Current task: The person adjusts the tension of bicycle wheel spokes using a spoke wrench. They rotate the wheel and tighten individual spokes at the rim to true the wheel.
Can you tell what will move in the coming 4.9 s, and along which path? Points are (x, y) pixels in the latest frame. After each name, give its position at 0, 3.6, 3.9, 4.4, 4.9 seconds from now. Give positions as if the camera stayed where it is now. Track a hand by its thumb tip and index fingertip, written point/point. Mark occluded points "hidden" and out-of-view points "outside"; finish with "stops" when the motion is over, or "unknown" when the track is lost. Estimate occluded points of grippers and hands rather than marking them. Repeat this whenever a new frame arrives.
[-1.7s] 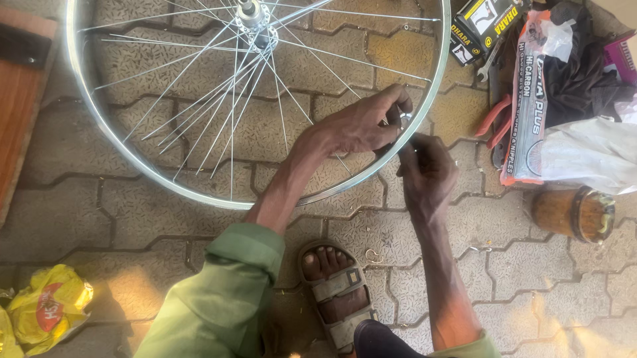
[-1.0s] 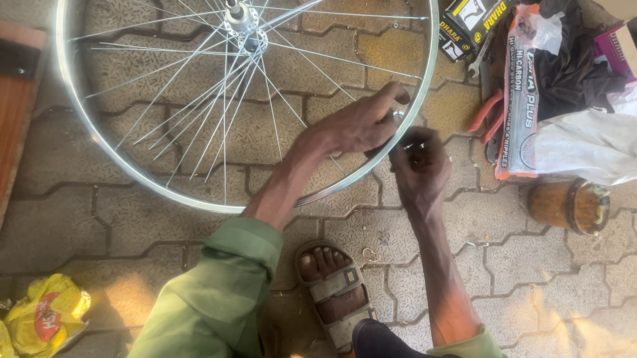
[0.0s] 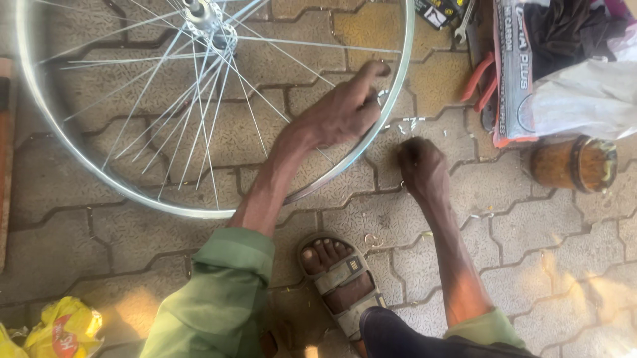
silver spoked bicycle wheel: (214, 30) outside (238, 30) (229, 40) (228, 37)
right hand: (404, 147)/(403, 149) outside (244, 17)/(228, 33) (261, 118)/(274, 90) (293, 132)/(284, 111)

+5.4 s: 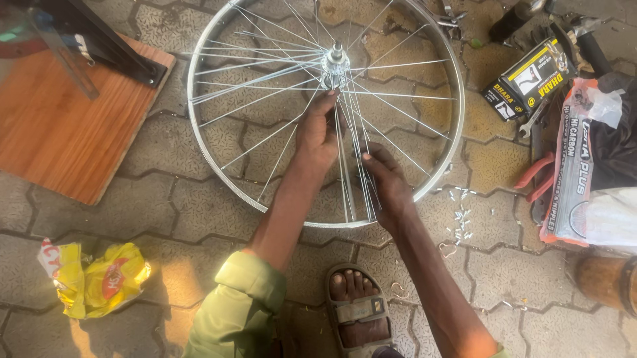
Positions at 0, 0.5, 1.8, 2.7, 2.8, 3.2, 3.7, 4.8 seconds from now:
left hand: (336, 95)/(332, 93) (339, 98)/(334, 101) (350, 109)/(327, 91) (318, 95)/(332, 89) (314, 95)/(327, 85) (360, 93)/(355, 96) (367, 97)/(367, 94) (396, 124)/(379, 112)
right hand: (364, 158)/(356, 146) (361, 172)/(358, 146) (368, 161)/(357, 136) (374, 156)/(360, 138) (375, 157)/(360, 139) (388, 161)/(381, 147) (447, 137)/(444, 126) (439, 196)/(454, 188)

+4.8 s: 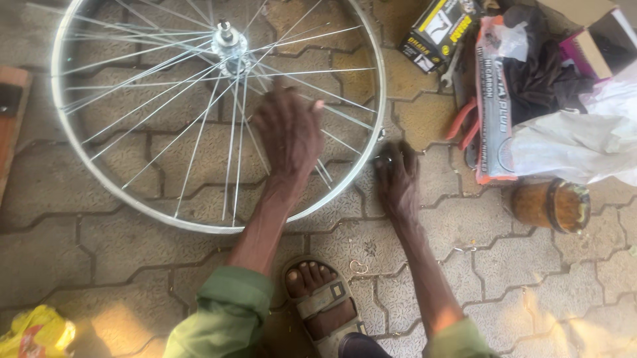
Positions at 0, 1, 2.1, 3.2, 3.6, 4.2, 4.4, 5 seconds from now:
silver spoked bicycle wheel: (229, 62) (234, 63) (240, 64) (246, 57) (245, 56) (245, 54) stops
left hand: (316, 101)/(295, 91) (360, 147)/(356, 149) (298, 104)/(299, 78) (324, 109)/(326, 108) (352, 144)/(356, 129) (368, 159)/(369, 158) (375, 149)/(380, 143) (374, 138)/(374, 130)
right hand: (380, 163)/(393, 152) (415, 171)/(417, 167) (401, 144)/(399, 135) (404, 128)/(404, 119) (406, 130)/(404, 118) (413, 122)/(414, 116) (413, 123)/(411, 115) (384, 157)/(389, 151)

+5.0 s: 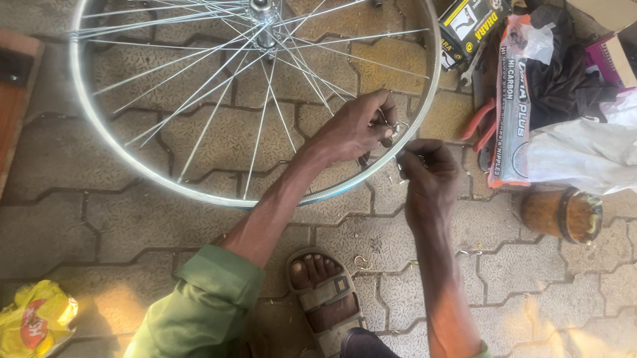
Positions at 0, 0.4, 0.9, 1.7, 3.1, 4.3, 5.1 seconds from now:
left hand: (389, 134)/(390, 125) (393, 130)/(393, 120) (390, 132)/(389, 120) (398, 140)/(403, 123) (393, 134)/(395, 111) (365, 173)/(366, 158) (381, 136)/(385, 127)
right hand: (400, 153)/(405, 147) (399, 154)/(405, 150) (397, 154)/(406, 149) (392, 154)/(399, 145) (391, 155)/(395, 151) (408, 146)/(407, 139) (414, 153)/(413, 148)

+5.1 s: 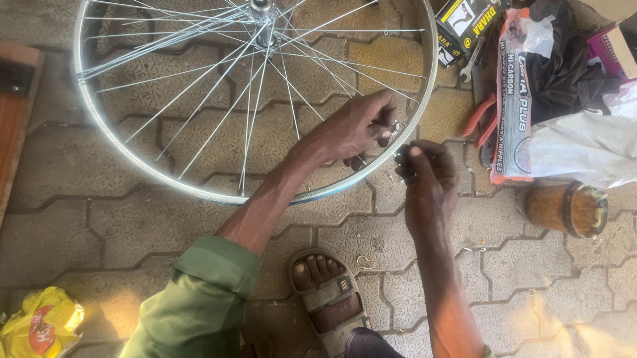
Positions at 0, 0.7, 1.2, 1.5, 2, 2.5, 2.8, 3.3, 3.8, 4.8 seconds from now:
left hand: (380, 135)/(384, 126) (385, 133)/(388, 123) (383, 131)/(386, 120) (386, 126)/(389, 118) (385, 126)/(368, 135) (389, 131)/(377, 141) (386, 130)/(373, 142) (384, 130)/(372, 138) (385, 138)/(382, 141) (386, 130)/(377, 140)
right hand: (413, 151)/(412, 147) (394, 155)/(403, 152) (393, 152)/(401, 147) (394, 151)/(397, 147) stops

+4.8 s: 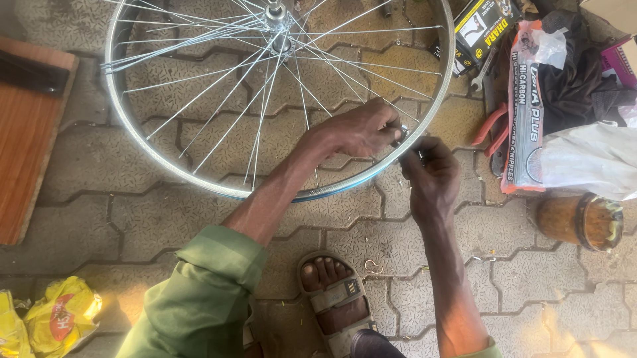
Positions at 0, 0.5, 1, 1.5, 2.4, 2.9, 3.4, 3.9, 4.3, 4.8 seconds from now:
silver spoked bicycle wheel: (279, 36) (280, 36) (279, 36) (279, 35) (282, 35) (287, 39) (283, 41) (249, 46) (248, 53) (249, 51)
left hand: (397, 137)/(388, 146) (395, 139)/(382, 146) (392, 139)/(380, 146) (399, 139)/(384, 148) (399, 142)/(389, 150) (307, 65)/(295, 23) (253, 28)/(258, 4) (221, 61)/(231, 44) (228, 72)/(220, 74) (240, 91)/(229, 83)
right hand: (404, 153)/(407, 150) (404, 153)/(407, 149) (405, 154)/(409, 151) (404, 152)/(408, 151) (405, 154)/(410, 152) (420, 145)/(419, 148) (403, 146)/(400, 137) (423, 69)/(417, 63) (421, 70)/(416, 65) (422, 72)/(416, 68)

